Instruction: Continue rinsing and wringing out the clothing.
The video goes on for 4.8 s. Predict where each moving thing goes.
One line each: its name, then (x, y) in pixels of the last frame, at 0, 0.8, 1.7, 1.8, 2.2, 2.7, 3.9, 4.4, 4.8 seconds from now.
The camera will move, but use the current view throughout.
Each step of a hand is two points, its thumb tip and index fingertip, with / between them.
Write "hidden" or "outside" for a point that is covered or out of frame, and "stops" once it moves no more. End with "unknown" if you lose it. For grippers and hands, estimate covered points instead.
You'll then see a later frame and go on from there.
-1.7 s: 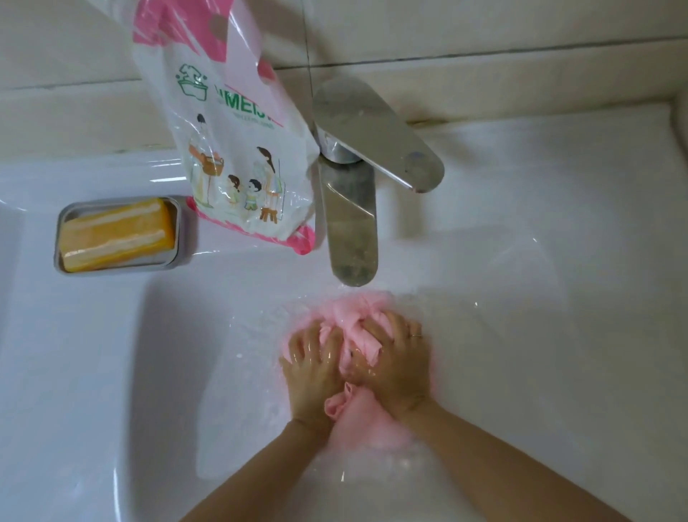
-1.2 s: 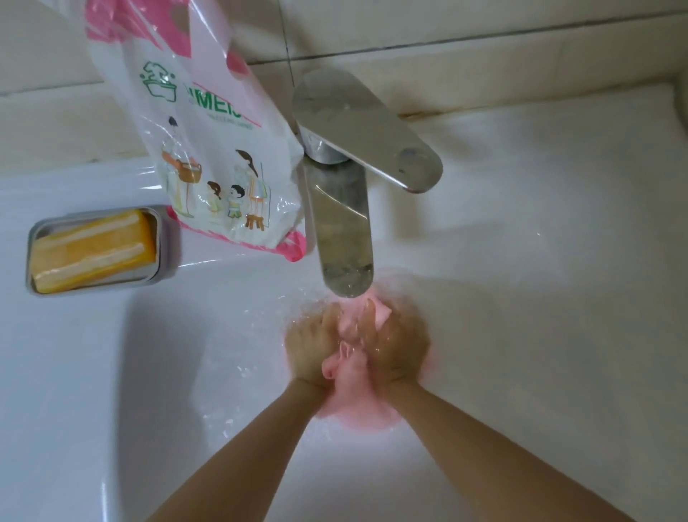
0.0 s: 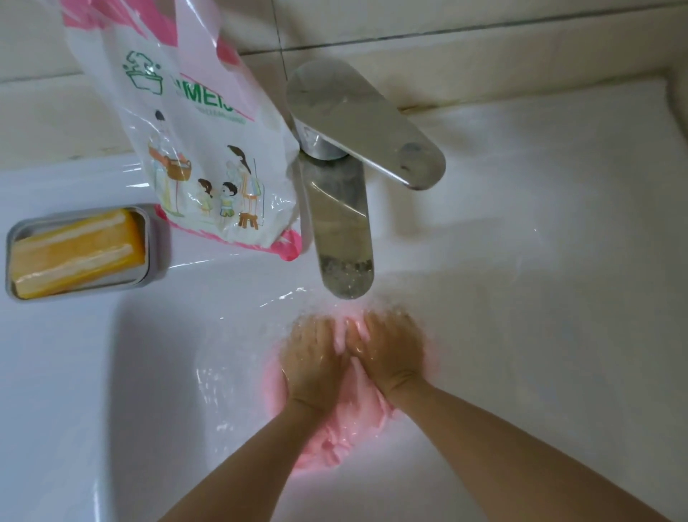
pink garment with gold lettering: (349, 393) (347, 372) (356, 365) (356, 362) (347, 394) (357, 398) (349, 407) (347, 391) (341, 374)
left hand: (337, 328)/(332, 330) (362, 384)/(328, 334) (347, 305)/(332, 339) (354, 304)/(339, 313) (302, 381)/(296, 355) (345, 355)/(321, 350) (330, 372)/(319, 341) (318, 322)/(316, 333) (317, 315)/(318, 329)
right hand: (353, 320)/(367, 327) (347, 371)/(352, 331) (358, 293)/(360, 323) (360, 296)/(359, 313) (353, 367)/(365, 330) (356, 353)/(359, 323) (336, 364)/(342, 329) (341, 321)/(347, 323) (339, 299)/(343, 314)

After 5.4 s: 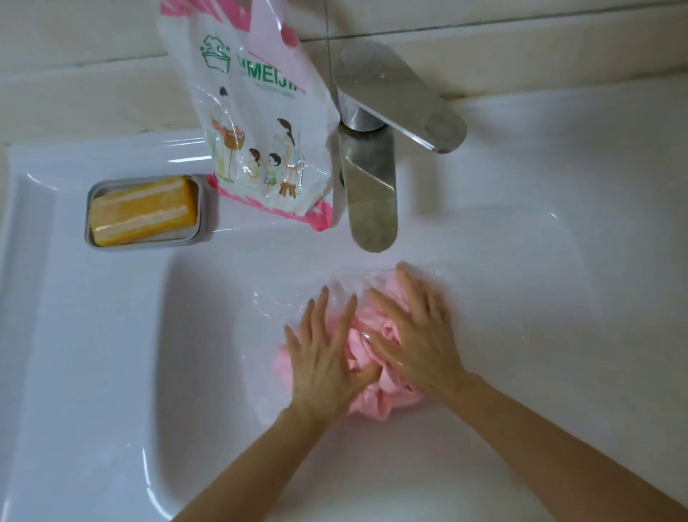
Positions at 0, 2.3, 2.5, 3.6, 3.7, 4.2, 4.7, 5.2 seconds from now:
pink garment with gold lettering: (368, 350) (370, 328) (370, 337) (366, 354) (366, 351) (373, 363) (375, 372) (373, 356)
left hand: (380, 350)/(350, 304) (362, 290)/(359, 302) (358, 276)/(352, 265) (366, 306)/(353, 296) (361, 291)/(350, 292) (364, 321)/(347, 302) (360, 308)/(351, 302) (357, 289)/(359, 297)
right hand: (363, 327)/(372, 289) (381, 272)/(380, 283) (395, 275)/(390, 262) (374, 290)/(376, 297) (376, 281)/(377, 294) (365, 306)/(378, 273) (369, 305)/(372, 291) (380, 266)/(383, 297)

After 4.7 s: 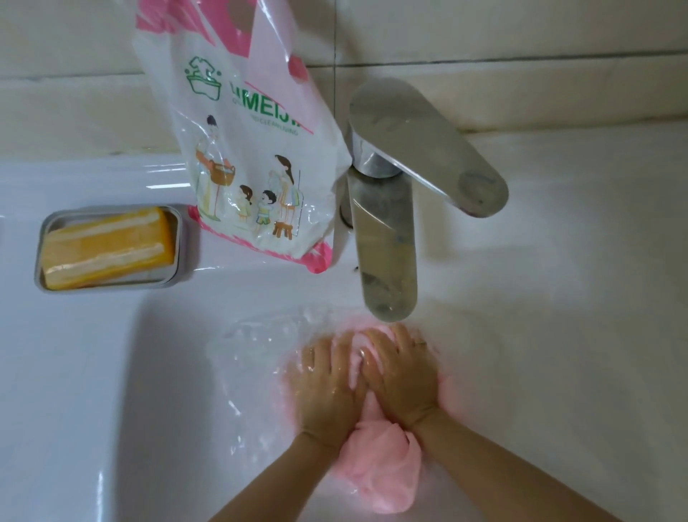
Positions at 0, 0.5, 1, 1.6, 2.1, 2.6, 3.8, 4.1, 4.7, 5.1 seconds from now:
pink garment with gold lettering: (373, 425) (370, 403) (367, 397) (377, 393) (385, 422) (395, 396) (428, 416) (442, 472) hidden hidden
left hand: (357, 352)/(346, 342) (352, 326)/(353, 334) (293, 335)/(280, 342) (284, 410)/(268, 374) (289, 394)/(260, 396) (170, 359)/(180, 354) outside outside/(318, 473) (223, 427)/(182, 433) unknown
right hand: (366, 346)/(369, 330) (379, 305)/(380, 335) (396, 380)/(409, 344) (462, 367)/(491, 337) (539, 372)/(570, 402) outside outside/(376, 470) outside/(538, 511) unknown

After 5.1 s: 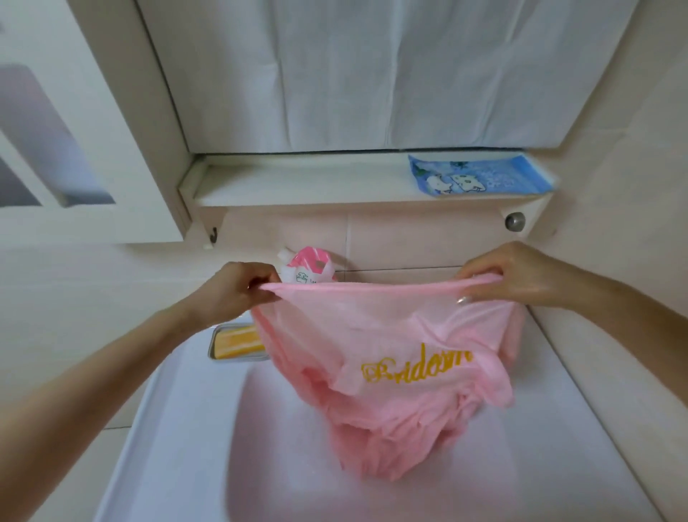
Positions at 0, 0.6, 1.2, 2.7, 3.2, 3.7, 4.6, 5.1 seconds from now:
pink garment with gold lettering: (396, 366) (379, 375) (400, 309) (373, 305) (362, 325) (353, 363) (373, 295) (372, 349)
left hand: (281, 296)/(281, 293) (359, 264)/(362, 261) (414, 358)/(407, 325) (395, 335)/(393, 310) (352, 334)/(348, 306) (385, 258)/(381, 229) (348, 335)/(336, 315) (365, 316)/(360, 290)
right hand: (452, 305)/(462, 301) (381, 290)/(374, 259) (355, 131)/(365, 128) unknown

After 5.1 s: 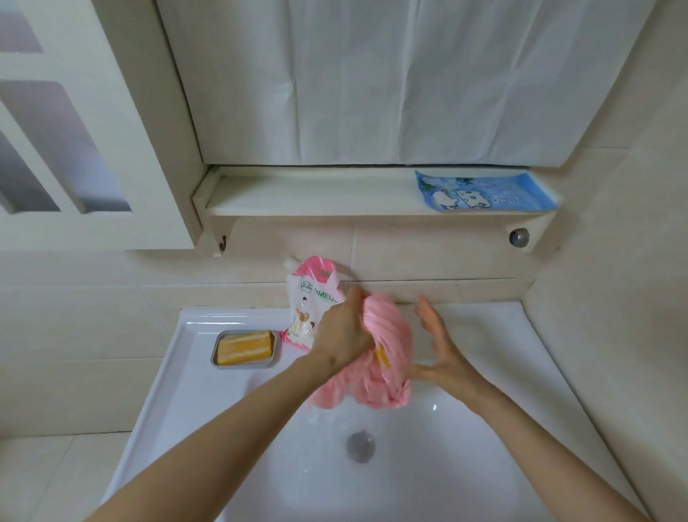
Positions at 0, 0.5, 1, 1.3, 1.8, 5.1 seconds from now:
pink garment with gold lettering: (376, 361) (362, 367) (368, 370) (365, 372) (363, 379) (361, 306)
left hand: (369, 327)/(365, 302) (372, 352)/(358, 293) (393, 356)/(391, 333) (389, 358)/(388, 338) (381, 337)/(383, 341) (367, 369)/(372, 374)
right hand: (387, 378)/(415, 299) (365, 337)/(358, 299) (354, 314)/(347, 284) (339, 324)/(327, 280) (338, 294)/(369, 295) (338, 351)/(341, 335)

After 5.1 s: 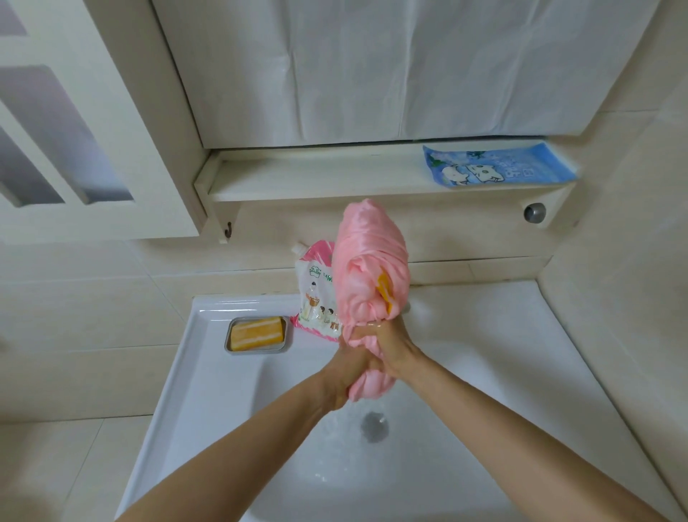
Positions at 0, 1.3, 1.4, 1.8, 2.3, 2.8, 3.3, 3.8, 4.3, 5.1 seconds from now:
pink garment with gold lettering: (370, 288) (362, 272) (361, 267) (353, 252) (338, 261) (334, 268) (321, 265) (351, 365) (353, 351) (370, 272)
left hand: (377, 352)/(382, 356) (401, 375)/(399, 363) (395, 366)/(392, 362) (377, 352)/(377, 345) (382, 352)/(377, 368) (376, 354)/(370, 364) (370, 349)/(368, 365) (365, 367)/(369, 329) (388, 341)/(384, 335) (390, 300)/(387, 279)
right hand: (348, 335)/(350, 319) (335, 326)/(336, 297) (335, 324)/(339, 298) (330, 307)/(343, 300) (340, 319)/(361, 319) (338, 323)/(356, 320) (331, 321)/(336, 314) (341, 313)/(319, 327) (385, 292)/(319, 258) (328, 372)/(319, 354)

